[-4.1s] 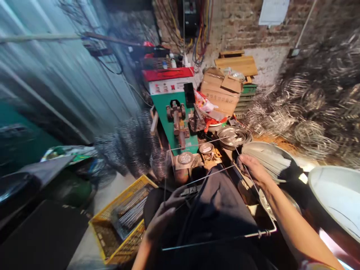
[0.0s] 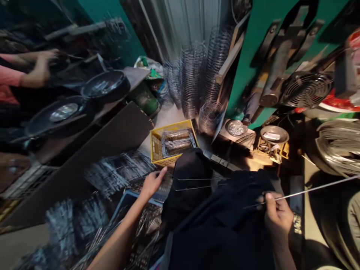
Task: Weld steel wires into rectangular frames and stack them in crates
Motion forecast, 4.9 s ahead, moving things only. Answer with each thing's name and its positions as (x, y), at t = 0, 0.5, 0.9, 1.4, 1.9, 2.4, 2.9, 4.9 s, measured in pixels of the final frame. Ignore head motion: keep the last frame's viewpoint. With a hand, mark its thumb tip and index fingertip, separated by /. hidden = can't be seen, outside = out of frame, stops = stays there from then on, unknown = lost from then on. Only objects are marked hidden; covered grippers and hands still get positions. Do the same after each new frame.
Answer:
rectangular wire frame: (197, 181) (197, 184) (196, 175) (201, 179) (209, 180) (216, 180) (216, 180) hidden
straight steel wire rod: (307, 192) (281, 197) (285, 195) (282, 206) (313, 208) (250, 166) hidden hidden
left hand: (167, 166)/(164, 178) (182, 175)/(177, 181) (184, 191)/(184, 189) (193, 199)/(192, 191) (203, 169)/(203, 164) (196, 152)/(196, 156) (193, 151)/(193, 155) unknown
right hand: (267, 193)/(264, 195) (263, 194)/(261, 196) (264, 193)/(261, 194) (269, 201)/(265, 201) (267, 206)/(265, 206) (252, 173)/(251, 172) (224, 182)/(226, 179) unknown

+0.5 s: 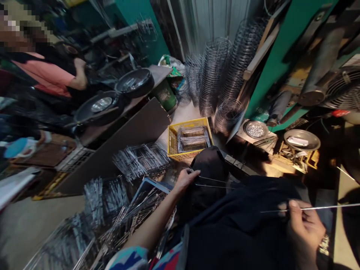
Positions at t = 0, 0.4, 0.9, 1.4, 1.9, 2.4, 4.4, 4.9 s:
rectangular wire frame: (214, 181) (214, 173) (219, 178) (227, 179) (234, 181) (234, 181) hidden (230, 161)
straight steel wire rod: (315, 208) (320, 207) (315, 219) (359, 227) (272, 172) hidden hidden hidden
left hand: (200, 171)/(194, 176) (202, 187)/(202, 185) (211, 196)/(210, 188) (221, 168)/(221, 163) (215, 151)/(214, 154) (212, 149)/(212, 153) unknown
right hand: (291, 202)/(287, 204) (292, 201)/(287, 202) (298, 211)/(291, 211) (296, 216)/(291, 216) (274, 179)/(272, 178) (239, 184)/(241, 182) unknown

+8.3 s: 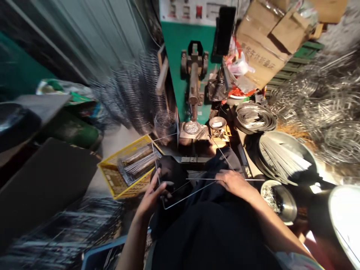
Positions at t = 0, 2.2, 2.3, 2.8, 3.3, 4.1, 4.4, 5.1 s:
rectangular wire frame: (188, 167) (204, 162) (203, 161) (207, 157) (209, 157) (209, 157) (209, 158) (203, 157)
straight steel wire rod: (225, 179) (209, 185) (209, 184) (204, 157) (191, 157) (190, 158) (190, 159) (204, 156)
left hand: (167, 183)/(158, 169) (178, 187)/(174, 170) (180, 185)/(175, 169) (186, 183)/(181, 166) (187, 184)/(183, 164) (186, 185)/(182, 163) (187, 185)/(183, 165) (175, 185)/(170, 167)
right hand: (218, 180)/(218, 183) (241, 157)/(239, 155) (235, 161)/(234, 154) (207, 181)/(201, 163) (197, 185)/(188, 167) (195, 187)/(186, 169) (194, 188)/(187, 169) (206, 178)/(202, 160)

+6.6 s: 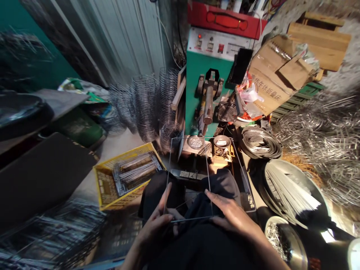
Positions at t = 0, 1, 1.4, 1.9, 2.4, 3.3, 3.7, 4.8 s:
rectangular wire frame: (207, 177) (204, 172) (203, 172) (203, 174) (207, 173) (204, 171) (200, 143) (197, 119)
straight steel wire rod: (209, 178) (208, 174) (207, 175) (207, 176) (208, 175) (206, 173) (202, 144) (197, 118)
left hand: (175, 215)/(176, 188) (172, 211)/(172, 185) (175, 210)/(174, 185) (176, 209)/(175, 186) (175, 210)/(169, 185) (172, 209)/(170, 185) (175, 172)/(173, 155) (177, 136)/(177, 126)
right hand: (216, 219)/(206, 192) (215, 214)/(204, 188) (212, 214)/(204, 188) (214, 214)/(205, 187) (214, 213)/(209, 184) (213, 212)/(206, 185) (206, 174)/(207, 156) (208, 135)/(210, 127)

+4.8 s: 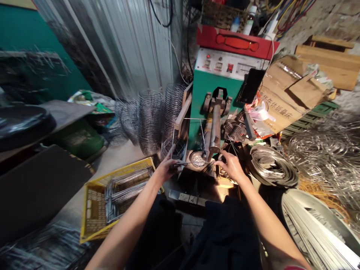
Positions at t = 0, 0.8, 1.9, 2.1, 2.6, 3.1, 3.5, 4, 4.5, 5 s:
rectangular wire frame: (202, 141) (200, 152) hidden hidden hidden (213, 195) (211, 186) (204, 178) (202, 174) (202, 172)
straight steel wire rod: (203, 140) (200, 152) hidden hidden hidden hidden (211, 186) (204, 178) (202, 174) (202, 172)
left hand: (179, 162)/(180, 148) (173, 181)/(172, 162) unknown
right hand: (215, 160)/(218, 150) (235, 166)/(234, 169) (280, 237)/(271, 236) (295, 246)/(290, 241) unknown

